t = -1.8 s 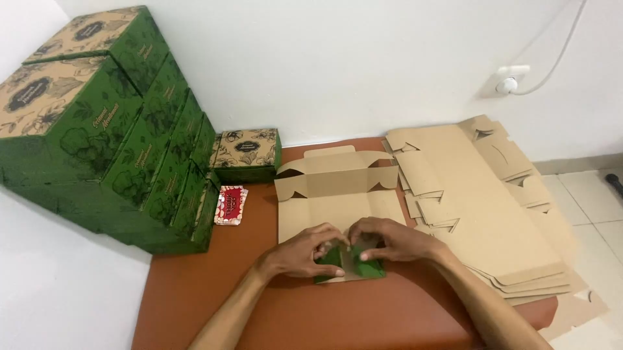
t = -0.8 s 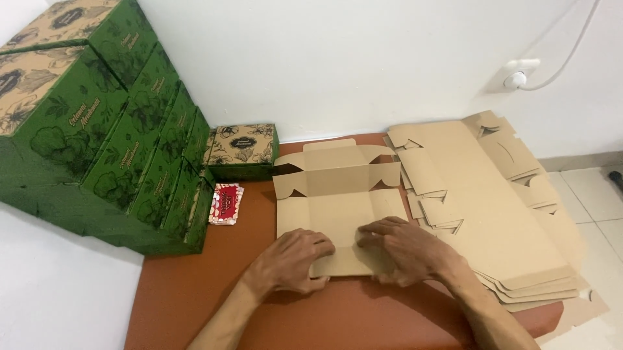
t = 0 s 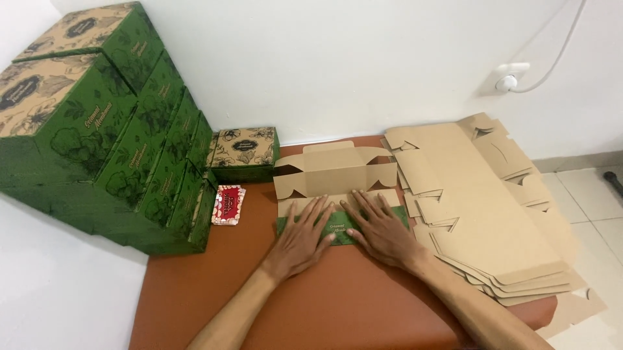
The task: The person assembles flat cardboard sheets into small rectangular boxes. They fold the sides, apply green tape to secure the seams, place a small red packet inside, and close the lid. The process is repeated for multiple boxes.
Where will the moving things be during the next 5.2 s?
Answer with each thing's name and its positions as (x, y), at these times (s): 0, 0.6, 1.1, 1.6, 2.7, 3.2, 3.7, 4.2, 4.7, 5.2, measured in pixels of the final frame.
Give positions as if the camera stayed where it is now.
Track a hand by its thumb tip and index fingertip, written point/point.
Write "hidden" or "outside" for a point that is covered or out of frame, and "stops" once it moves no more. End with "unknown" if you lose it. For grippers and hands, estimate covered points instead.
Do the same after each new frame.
green and brown cardboard box: (338, 199) (338, 199) (340, 208) (340, 211) (336, 208) (334, 207) (335, 207) (336, 207) (328, 214) (322, 213)
left hand: (333, 233)/(335, 205) (339, 238)/(336, 210) (341, 264)/(341, 251) (338, 267)/(344, 236) (297, 212)/(291, 193) (299, 209)/(292, 188) (331, 226)/(334, 211) (341, 239)/(336, 218) (292, 227)/(300, 189) (277, 212)/(286, 186)
right hand: (345, 231)/(339, 204) (342, 236)/(346, 210) (358, 264)/(368, 260) (381, 198)/(375, 182) (344, 218)/(336, 201) (343, 218)/(336, 201) (344, 217)/(338, 198) (344, 218)/(339, 199) (386, 179)/(386, 162) (402, 165)/(402, 160)

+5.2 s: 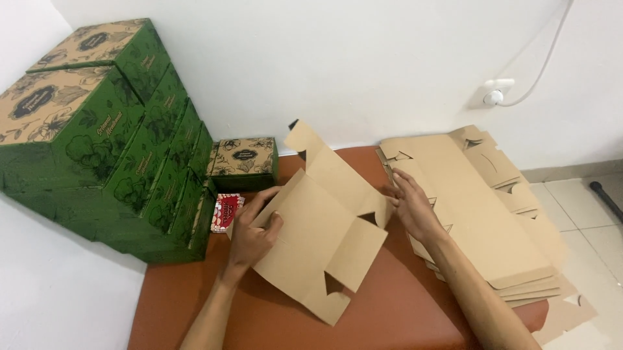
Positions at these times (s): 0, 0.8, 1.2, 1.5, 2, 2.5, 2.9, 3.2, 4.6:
green and brown cardboard box: (319, 220) (321, 227) (324, 221) (341, 228) (363, 227) (362, 222) stops
left hand: (276, 219)/(285, 193) (282, 236)/(287, 223) (268, 219)/(273, 203) (281, 208)/(286, 195) (305, 251)/(311, 224) (315, 255)/(318, 250) (319, 250)/(310, 252) (319, 252)/(316, 249) (295, 269)/(307, 263)
right hand: (396, 174)/(396, 168) (387, 195)/(390, 175) (394, 195)/(406, 154) (416, 193)/(423, 164) (452, 205)/(442, 192) (349, 269)/(343, 233) (355, 242)/(350, 231) (335, 203)/(341, 178) (350, 240)/(350, 237)

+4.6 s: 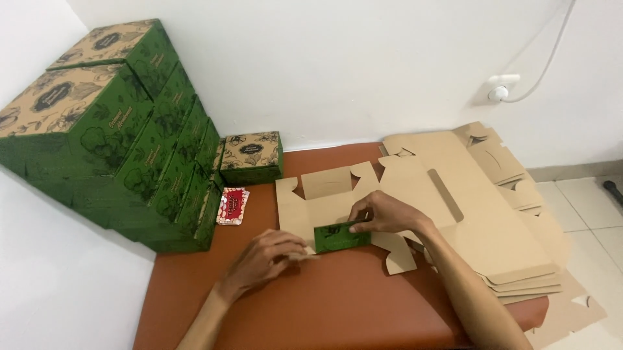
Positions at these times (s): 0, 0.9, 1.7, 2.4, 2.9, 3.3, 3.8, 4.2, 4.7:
left hand: (297, 259)/(308, 254) (315, 234)/(319, 227) (325, 242)/(324, 236) (326, 239)/(319, 237) (331, 240)/(319, 238) (336, 243)/(326, 235) (334, 238)/(330, 234) (335, 238)/(333, 227) (334, 238)/(332, 229)
right hand: (350, 232)/(351, 229) (347, 233)/(347, 232) (341, 240)/(342, 238) (350, 241)/(340, 234) (349, 244)/(340, 236) (345, 240)/(342, 240) (344, 242)/(337, 230) (416, 256)/(382, 229) (383, 233)/(378, 229)

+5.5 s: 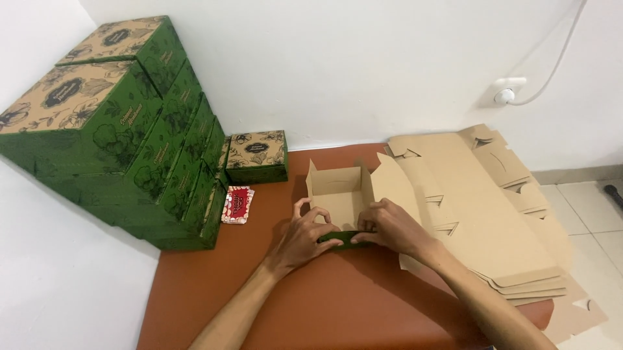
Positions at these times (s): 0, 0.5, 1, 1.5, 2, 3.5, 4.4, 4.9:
green and brown cardboard box: (354, 207) (354, 206) (348, 211) (346, 224) (340, 214) (340, 194) (345, 203) (345, 202)
left hand: (341, 240)/(337, 232) (341, 241)/(335, 232) (327, 225)/(328, 219) (290, 201)/(298, 196) (320, 248)/(323, 242) (307, 236)/(334, 219) (344, 232)/(344, 231) (340, 225)/(340, 221)
right hand: (356, 241)/(362, 232) (350, 239)/(356, 232) (351, 249)/(353, 249) (375, 223)/(376, 224) (366, 172)/(356, 171) (364, 220)/(364, 213) (376, 233)/(382, 231) (371, 235)/(378, 227)

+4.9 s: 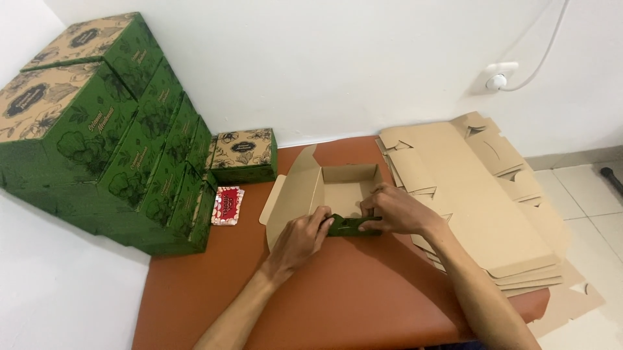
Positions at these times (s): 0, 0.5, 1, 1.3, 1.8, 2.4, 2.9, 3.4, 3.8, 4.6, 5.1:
green and brown cardboard box: (336, 198) (333, 199) (326, 201) (328, 203) (336, 211) (341, 197) (340, 197) (341, 200) (341, 200) (338, 198) (334, 192)
small red card packet: (227, 206) (227, 206) (227, 206) (227, 206) (227, 206) (227, 206) (230, 196) (320, 184) (337, 189) (334, 208) (334, 208)
left hand: (331, 223)/(331, 219) (337, 225)/(339, 223) (335, 235)/(330, 232) (341, 237)/(337, 236) (329, 231)/(330, 237) (282, 201)/(292, 182) (237, 219)/(238, 220) (304, 200)/(318, 188) (328, 212)/(332, 196) (308, 201)/(305, 168) (293, 187)/(256, 171)
right hand: (363, 231)/(370, 223) (359, 236)/(369, 227) (349, 244)/(358, 234) (341, 219)/(341, 213) (370, 191)/(368, 187) (370, 199)/(374, 188) (367, 189)/(374, 190) (354, 185)/(346, 174) (355, 187)/(354, 178) (365, 172)/(376, 148) (378, 174)/(390, 149)

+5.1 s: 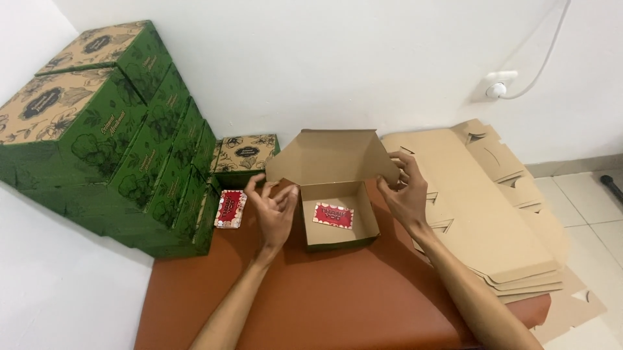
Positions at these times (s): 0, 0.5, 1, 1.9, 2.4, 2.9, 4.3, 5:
left hand: (296, 191)/(260, 175) (290, 191)/(290, 190) (302, 200)/(302, 173) (309, 198)/(307, 178) (310, 206)/(308, 184) (305, 215)/(308, 187) (315, 219)/(326, 200) (318, 229)/(327, 203)
right hand: (380, 179)/(392, 154) (379, 178)/(381, 165) (374, 190)/(375, 164) (371, 200)/(361, 175) (368, 199)/(359, 177) (363, 206)/(360, 176) (357, 212)/(347, 197) (354, 223)/(342, 203)

